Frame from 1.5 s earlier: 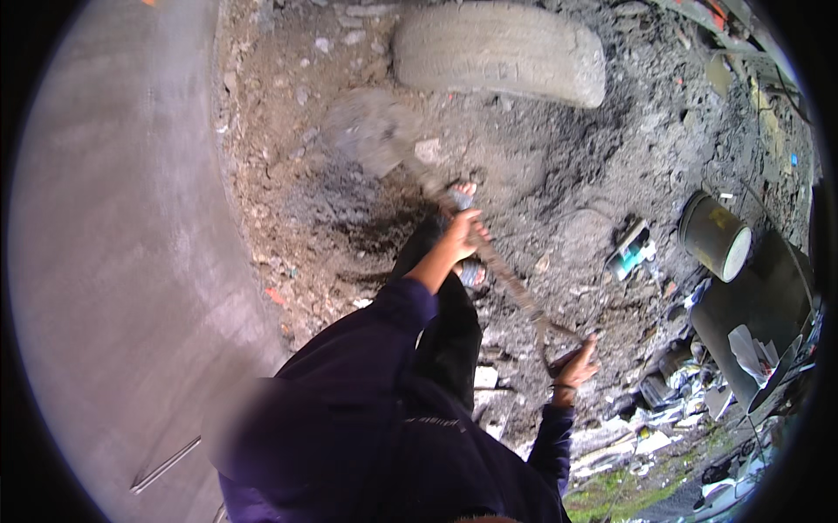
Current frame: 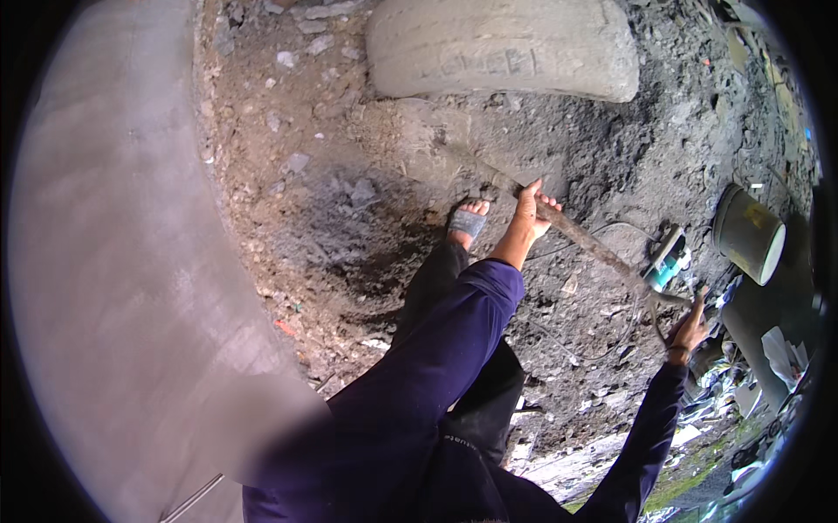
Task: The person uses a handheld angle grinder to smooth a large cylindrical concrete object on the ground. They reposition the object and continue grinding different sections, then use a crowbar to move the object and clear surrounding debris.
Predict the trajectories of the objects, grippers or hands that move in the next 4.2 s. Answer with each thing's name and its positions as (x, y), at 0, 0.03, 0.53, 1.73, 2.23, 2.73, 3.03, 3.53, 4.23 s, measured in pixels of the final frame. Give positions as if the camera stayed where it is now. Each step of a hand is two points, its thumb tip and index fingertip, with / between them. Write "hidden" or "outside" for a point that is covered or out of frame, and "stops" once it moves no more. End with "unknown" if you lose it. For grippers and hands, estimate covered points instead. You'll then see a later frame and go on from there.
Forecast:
muddy metal shovel with D-handle: (547, 213) (535, 212) (246, 308) (375, 276) (440, 296) (480, 234) (462, 251) (269, 307) (252, 265)
left hand: (538, 178)/(537, 192) (518, 176)/(518, 189) (237, 267)/(242, 279) (373, 221)/(370, 232) (441, 250)/(443, 266) (507, 220)/(507, 230) (466, 214)/(462, 224) (264, 240)/(264, 260) (344, 128)/(378, 136)
right hand: (702, 292)/(686, 315) (697, 284)/(683, 307) (418, 411)/(433, 402) (565, 398)/(556, 410) (594, 422)/(580, 433) (625, 373)/(607, 401) (586, 394)/(563, 414) (453, 465)/(482, 459) unknown

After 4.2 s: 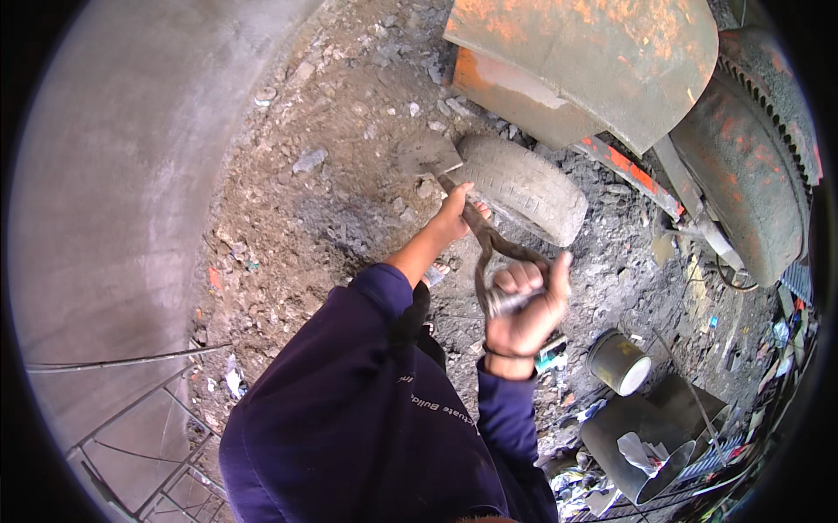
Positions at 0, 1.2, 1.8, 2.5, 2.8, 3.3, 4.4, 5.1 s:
muddy metal shovel with D-handle: (463, 207) (460, 182) (439, 156) (430, 152) (438, 187) (433, 183) (370, 181) (373, 187)
left hand: (471, 188)/(473, 199) (474, 161)/(477, 160) (451, 145)/(453, 153) (474, 176)/(475, 182) (463, 211)/(439, 211) (414, 247)/(408, 248) (378, 164)/(371, 172) (403, 169)/(395, 178)
right hand: (574, 265)/(549, 289) (563, 200)/(537, 219) (507, 164)/(498, 180) (501, 187)/(494, 207) (488, 227)/(482, 232) (483, 240)/(481, 240) (409, 282)/(408, 288) (302, 332)/(322, 331)

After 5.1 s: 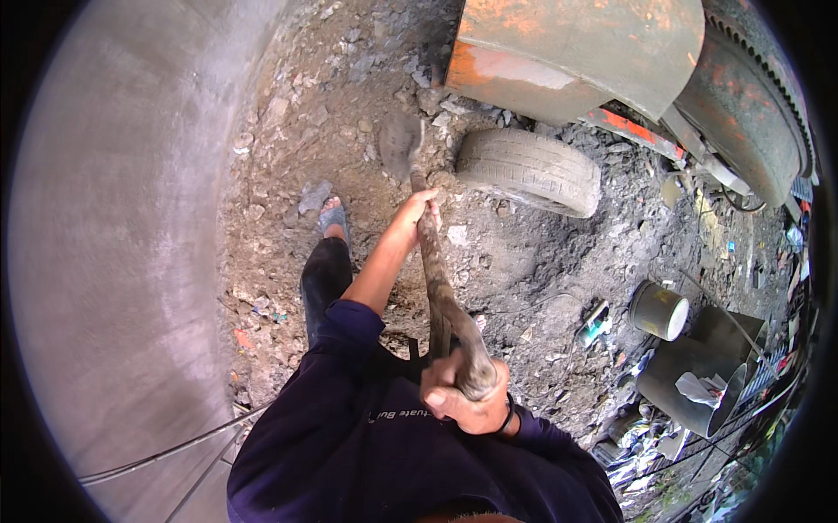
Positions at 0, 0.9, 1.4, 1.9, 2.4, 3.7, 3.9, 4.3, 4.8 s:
muddy metal shovel with D-handle: (426, 216) (365, 195) (373, 152) (450, 167) (498, 163) (490, 187) (474, 205) (470, 198) (363, 182)
left hand: (434, 186)/(428, 198) (162, 295)/(220, 261) (241, 183)/(238, 177) (424, 279)/(413, 264) (580, 303)/(575, 281) (501, 215)/(488, 228) (496, 215)/(491, 228) (490, 212)/(488, 217) (361, 158)/(356, 169)
right hand: (423, 396)/(442, 387) (401, 172)/(401, 172) (418, 138)/(417, 138) (463, 141)/(457, 153) (616, 253)/(604, 236) (589, 273)/(583, 282) (562, 308)/(545, 326) (552, 306)/(533, 323) (400, 282)/(429, 283)

